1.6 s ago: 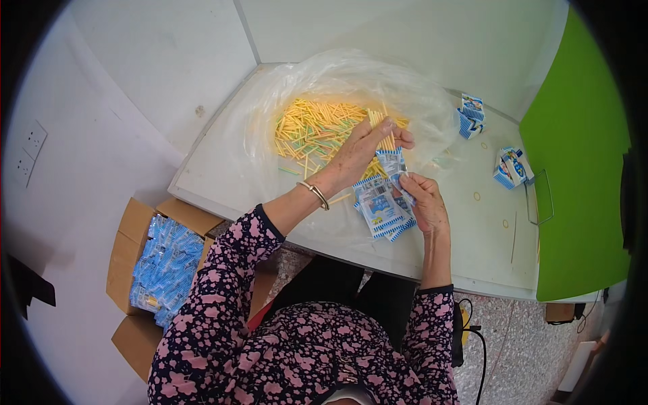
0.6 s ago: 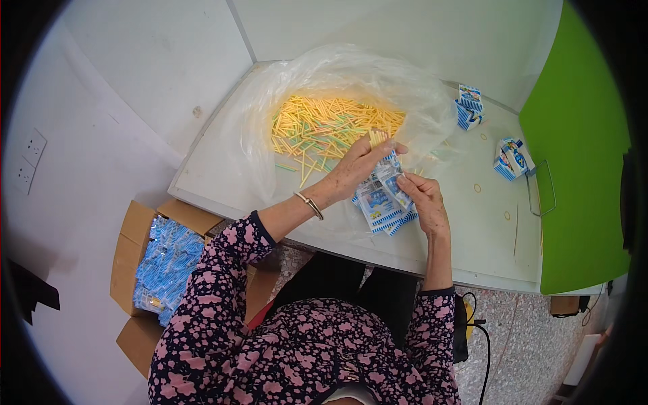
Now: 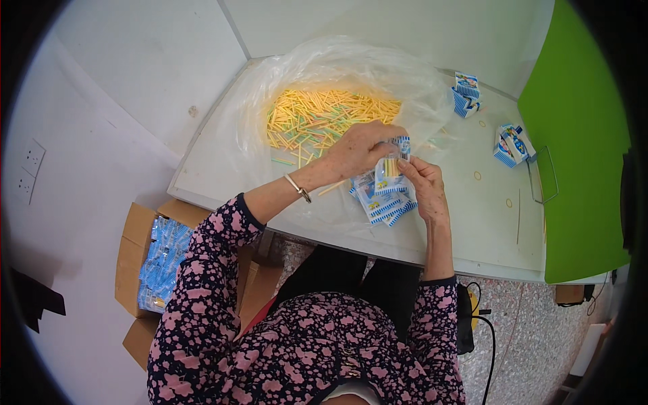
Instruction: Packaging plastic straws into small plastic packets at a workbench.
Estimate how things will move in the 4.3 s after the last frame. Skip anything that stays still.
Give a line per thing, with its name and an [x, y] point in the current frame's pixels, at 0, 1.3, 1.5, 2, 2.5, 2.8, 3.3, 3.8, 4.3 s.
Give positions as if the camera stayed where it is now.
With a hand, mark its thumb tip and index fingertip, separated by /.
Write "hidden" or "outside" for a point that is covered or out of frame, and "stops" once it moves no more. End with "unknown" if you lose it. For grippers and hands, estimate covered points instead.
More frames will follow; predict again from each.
blue-striped plastic packet: [391, 169] [449, 182] stops
blue-striped plastic packet: [378, 200] [378, 200] [367, 189] [366, 181] [353, 180] [352, 181] [358, 179] [363, 178] [399, 132]
left hand: [395, 151]/[400, 135] [369, 156]/[367, 140] [369, 166]/[366, 148] [373, 164]/[373, 158] [355, 151]/[354, 147] [318, 129]/[327, 109] [322, 116]/[328, 106] [324, 107]/[323, 99] [346, 89]/[351, 96]
right hand: [401, 163]/[392, 163] [382, 192]/[394, 182] [386, 186]/[394, 181] [385, 177]/[389, 173] [375, 178]/[378, 187] [373, 180]/[378, 190] [372, 180]/[377, 191] [373, 177]/[372, 185] [400, 138]/[393, 137]

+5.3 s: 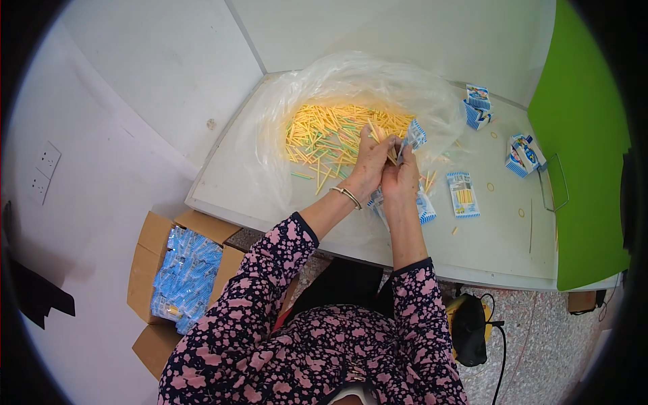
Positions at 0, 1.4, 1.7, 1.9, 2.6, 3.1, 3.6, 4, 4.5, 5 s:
blue-striped plastic packet: [412, 140] [402, 179] [403, 179] [403, 173] [401, 166] [403, 163] [425, 165] [399, 180] [395, 188] [391, 192]
bunch of yellow and pink straws: [383, 140] [385, 132] [386, 137] [403, 176] [405, 173] [406, 170] hidden hidden hidden hidden
left hand: [395, 137]/[377, 123] [393, 128]/[389, 113] [395, 138]/[391, 122] [394, 133]/[400, 130] [394, 125]/[398, 124] [406, 145]/[405, 134] [393, 148]/[395, 138] [346, 199]/[351, 190] [312, 166]/[312, 162] [317, 170]/[322, 153]
right hand: [407, 145]/[401, 139] [408, 180]/[401, 181] [410, 180]/[402, 181] [413, 174]/[403, 175] [412, 166]/[404, 163] [415, 165]/[407, 156] [425, 170]/[418, 166] [401, 184]/[393, 180] [396, 192]/[389, 189] [392, 195]/[386, 194]

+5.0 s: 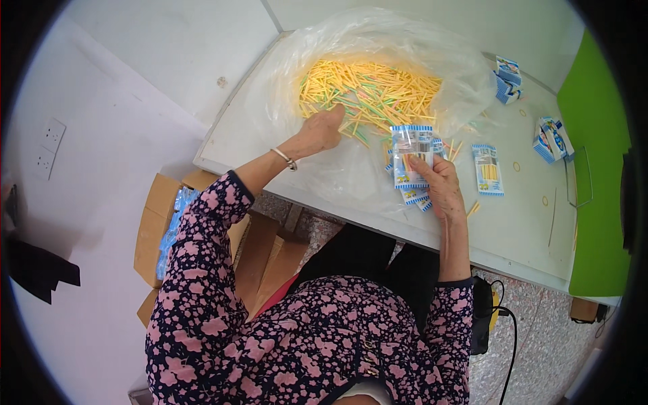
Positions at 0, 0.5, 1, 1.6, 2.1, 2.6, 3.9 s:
blue-striped plastic packet: [412, 157] [405, 162] [405, 165] [408, 163] [414, 156] [420, 144] [530, 173]
small bunch of yellow straws: hidden [400, 94] [406, 119] hidden hidden hidden hidden
left hand: [333, 129]/[339, 111] [405, 106]/[406, 67] [404, 126]/[410, 113] [403, 123]/[403, 126] [408, 141]/[415, 129] [414, 136]/[415, 113] [466, 209]/[477, 202]
right hand: [413, 160]/[406, 158] [409, 161]/[402, 172] [411, 163]/[402, 171] [413, 161]/[403, 167] [423, 151]/[409, 157] [423, 158]/[418, 148] [527, 186]/[524, 174]

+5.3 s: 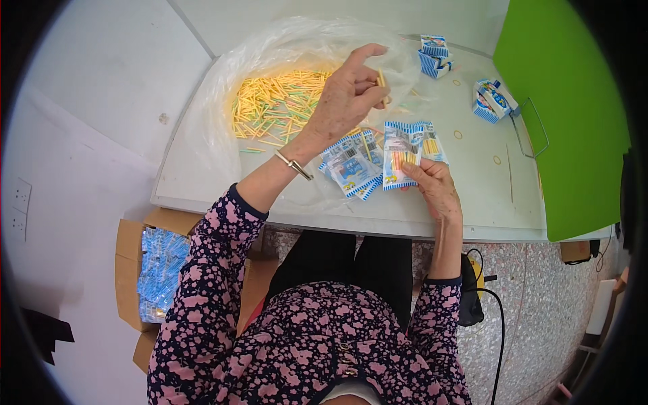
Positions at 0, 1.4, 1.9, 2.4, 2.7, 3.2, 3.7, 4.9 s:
blue-striped plastic packet: [402, 155] [424, 150] stops
blue-striped plastic packet: [348, 167] [352, 167] [348, 159] [338, 165] [339, 166] [338, 165] [333, 170] [367, 90]
left hand: [388, 91]/[386, 61] [342, 152]/[338, 137] [342, 141]/[342, 136] [334, 150]/[330, 147] [334, 153]/[331, 149] [298, 107]/[301, 90] [305, 91]/[313, 80] [323, 74]/[329, 77]
right hand: [406, 165]/[397, 165] [429, 151]/[443, 136] [357, 153]/[361, 152] [346, 164]/[346, 164] [345, 162]/[346, 166] [349, 164]/[355, 174] [345, 169]/[346, 171] [368, 98]/[358, 96]

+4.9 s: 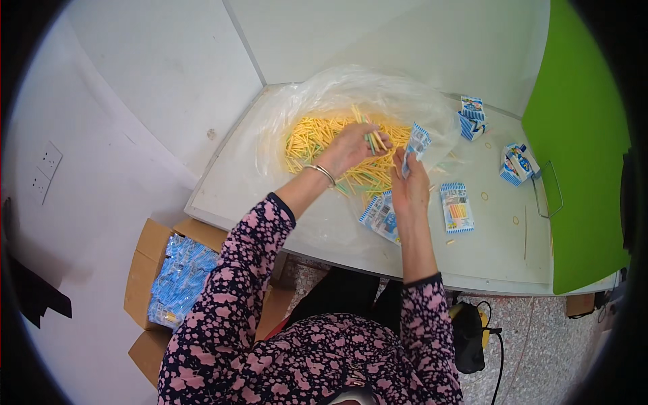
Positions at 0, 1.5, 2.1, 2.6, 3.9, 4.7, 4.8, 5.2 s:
blue-striped plastic packet: [415, 149] [399, 157] [397, 177] [403, 180] [402, 176] [403, 183] stops
bunch of yellow and green straws: [374, 140] [352, 115] [376, 127] [387, 137] [402, 182] [403, 191] stops
left hand: [378, 127]/[382, 131] [370, 120]/[376, 126] [386, 118]/[395, 131] [399, 135]/[410, 147] [407, 167]/[412, 147] [410, 181]/[415, 156] [410, 178]/[414, 154] [409, 181]/[413, 159]
right hand: [413, 156]/[404, 152] [407, 160]/[403, 159] [405, 181]/[399, 184] [409, 183]/[400, 184] [406, 184]/[399, 180] [406, 192]/[400, 187] stops

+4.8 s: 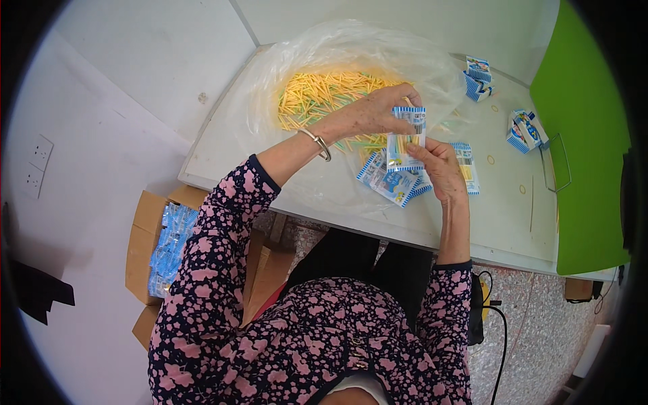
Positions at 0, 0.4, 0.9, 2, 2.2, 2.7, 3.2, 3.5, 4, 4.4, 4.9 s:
blue-striped plastic packet: [406, 139] [404, 141] [433, 143] [454, 168] stops
blue-striped plastic packet: [389, 180] [389, 180] [389, 180] [391, 158] [387, 162] [377, 160] [375, 163] [372, 163] [372, 163] [376, 157] [395, 134]
left hand: [409, 133]/[414, 108] [409, 136]/[413, 114] [407, 111]/[409, 91] [383, 147]/[381, 138] [383, 148]/[380, 145] [368, 130]/[367, 125] [350, 104]/[363, 93] [355, 105]/[359, 95] [356, 105]/[363, 99] [352, 102]/[355, 97] [339, 87]/[341, 96]
right hand: [409, 148]/[402, 143] [407, 152]/[402, 144] [437, 152]/[431, 151] [404, 158]/[409, 157] [394, 159]/[395, 158] [387, 162]/[394, 174] [386, 164]/[395, 175] [384, 165]/[389, 172] [383, 164]/[388, 170] [387, 160]/[391, 169] [405, 139]/[399, 147]

